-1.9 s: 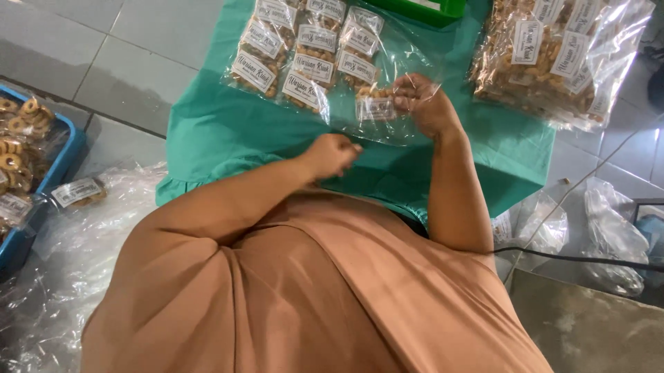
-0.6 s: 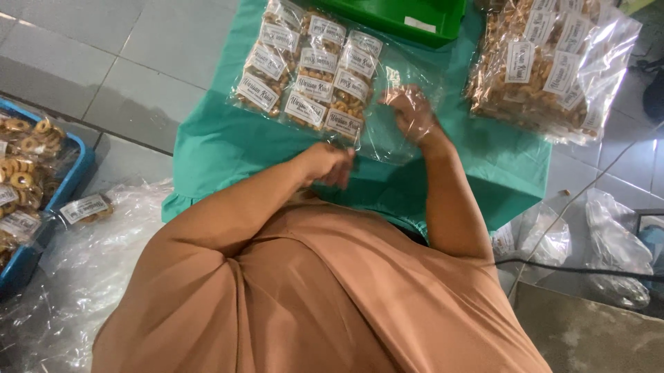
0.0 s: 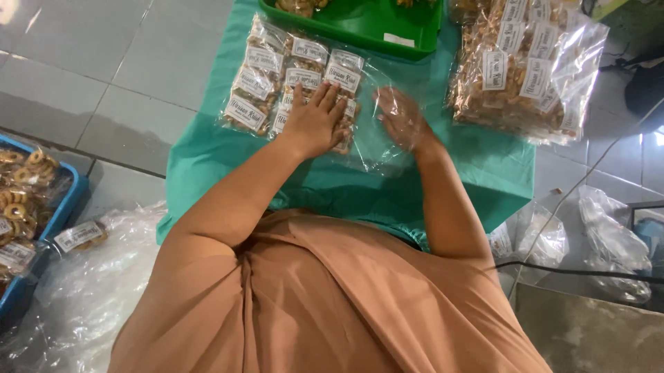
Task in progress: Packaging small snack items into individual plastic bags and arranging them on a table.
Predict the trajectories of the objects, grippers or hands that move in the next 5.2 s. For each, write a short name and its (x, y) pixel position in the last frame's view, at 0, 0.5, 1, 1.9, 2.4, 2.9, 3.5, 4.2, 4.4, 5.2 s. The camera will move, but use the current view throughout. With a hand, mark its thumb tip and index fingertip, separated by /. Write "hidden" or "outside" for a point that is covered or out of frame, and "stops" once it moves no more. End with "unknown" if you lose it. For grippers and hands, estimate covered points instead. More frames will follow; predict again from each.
small labeled packet of ring snacks: hidden hidden outside outside outside outside (378, 149) (371, 146) (371, 149) (367, 152)
left hand: (348, 132)/(343, 103) (349, 132)/(343, 103) (348, 134)/(343, 102) (350, 131)/(347, 99) (350, 130)/(347, 99) (352, 131)/(346, 91) (370, 150)/(379, 112) (370, 134)/(369, 118) (369, 136)/(366, 126) (372, 148)/(369, 134)
right hand: (382, 115)/(372, 97) (397, 107)/(389, 91) (439, 96)/(440, 99) (395, 45)/(403, 52) (405, 16)/(417, 3) outside (448, 119)/(413, 98) (375, 142)/(385, 119) (374, 145)/(385, 122) (381, 136)/(384, 125)

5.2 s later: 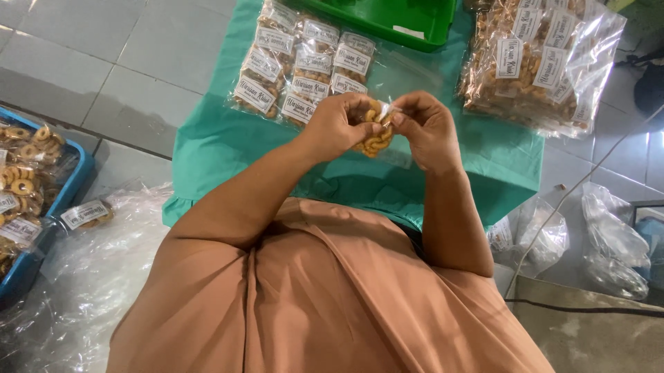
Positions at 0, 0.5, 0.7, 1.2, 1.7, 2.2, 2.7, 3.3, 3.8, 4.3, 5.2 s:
small labeled packet of ring snacks: (377, 130) (374, 129) (372, 132) (367, 129) (380, 118) (378, 131) (381, 128) (382, 126) (385, 132) (426, 117) (442, 118)
left hand: (382, 127)/(379, 113) (372, 109)/(375, 112) (368, 106)/(375, 109) (349, 98)/(362, 94) (376, 116)/(374, 101) (381, 134)/(379, 120) (383, 136)/(380, 102) (379, 129)/(377, 114) (377, 127)/(380, 119) (389, 135)/(388, 112) (401, 142)/(407, 113)
right hand: (391, 116)/(394, 105) (392, 112)/(391, 107) (388, 111)/(393, 99) (389, 133)/(381, 109) (391, 126)/(390, 101) (388, 128)/(392, 112) (391, 125)/(397, 109) (383, 134)/(391, 107) (393, 134)/(397, 114) (442, 124)/(444, 101) (456, 116)/(472, 103)

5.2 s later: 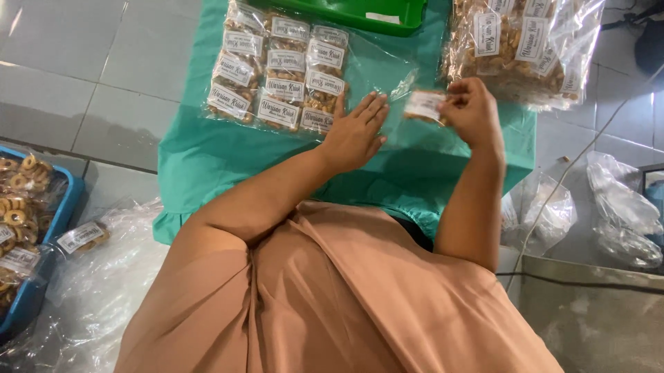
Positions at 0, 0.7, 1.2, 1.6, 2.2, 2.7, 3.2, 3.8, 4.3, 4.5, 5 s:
large clear bag of snack packets: (286, 73) (285, 73) (286, 73) (285, 72) (287, 74) (285, 74) (303, 80) (310, 85) (309, 83) (309, 83) (304, 77)
small labeled snack packet: (317, 120) (317, 120) (317, 120) (317, 120) (317, 120) (317, 120) (317, 120) (317, 120) (317, 120) (317, 120) (346, 123)
small labeled packet of ring snacks: (426, 107) (371, 58) (377, 57) (407, 83) outside stops
left hand: (386, 137)/(388, 106) (388, 140)/(391, 107) (371, 102)/(360, 73) (369, 111)/(357, 83) (359, 139)/(351, 106) (358, 153)/(350, 111) (350, 165)/(364, 124) (381, 152)/(376, 116) (379, 162)/(361, 158) (372, 173)/(365, 184) (346, 133)/(355, 142)
right hand: (439, 104)/(454, 88) (388, 68)/(392, 44) (397, 64)/(399, 52) (424, 79)/(419, 77) (338, 69)/(335, 53) (331, 45)/(330, 31) (371, 73)/(370, 57) (380, 91)/(384, 79) (401, 120)/(396, 115) (388, 78)/(383, 64) (370, 22)/(368, 13)

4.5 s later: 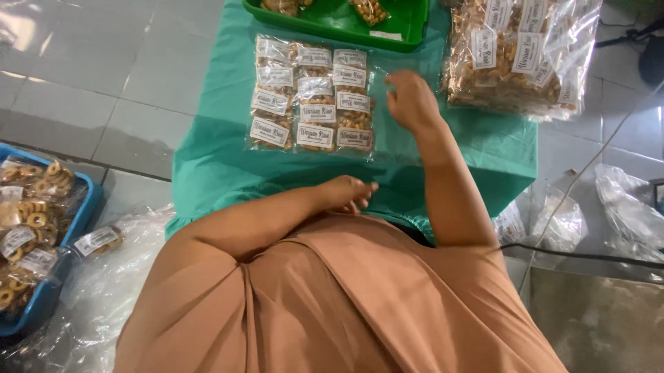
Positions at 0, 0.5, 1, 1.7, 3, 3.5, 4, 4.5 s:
large clear bag of snack packets: (315, 98) (312, 95) (302, 90) (303, 100) (334, 113) (336, 117) (335, 115) (338, 107)
small labeled snack packet: (355, 139) (352, 137) (329, 139) (319, 150) (300, 149) (301, 153) (300, 140) (297, 116)
left hand: (377, 185)/(370, 195) (352, 146)/(361, 155) (323, 145)/(329, 153) (332, 163)/(326, 167) (295, 169)/(292, 163) (292, 173)/(291, 169) (281, 165)/(280, 157) (278, 138)/(278, 131)
right hand: (391, 95)/(387, 82) (374, 44)/(372, 36) (369, 48)/(371, 43) (386, 76)/(376, 76) (400, 167)/(405, 139) (398, 173)/(397, 169) (403, 165)/(403, 161) (410, 152)/(412, 148)

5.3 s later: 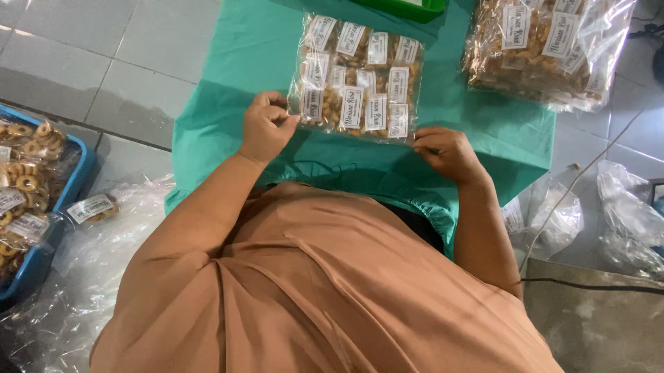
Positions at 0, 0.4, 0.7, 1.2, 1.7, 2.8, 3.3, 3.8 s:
small labeled snack packet: (312, 104) (311, 110) hidden hidden hidden (313, 117) (307, 113) (311, 111)
left hand: (297, 116)/(286, 122) (299, 104)/(288, 79) (360, 125)/(359, 88) (359, 131)/(359, 90) (375, 95)/(368, 58) (353, 65)/(341, 30) (303, 84)/(285, 78) (306, 82)/(296, 81)
right hand: (417, 144)/(414, 147) (441, 126)/(426, 113) (373, 106)/(373, 70) (361, 116)/(369, 84) (382, 69)/(386, 46) (407, 70)/(409, 53) (399, 108)/(410, 103) (410, 108)/(422, 101)

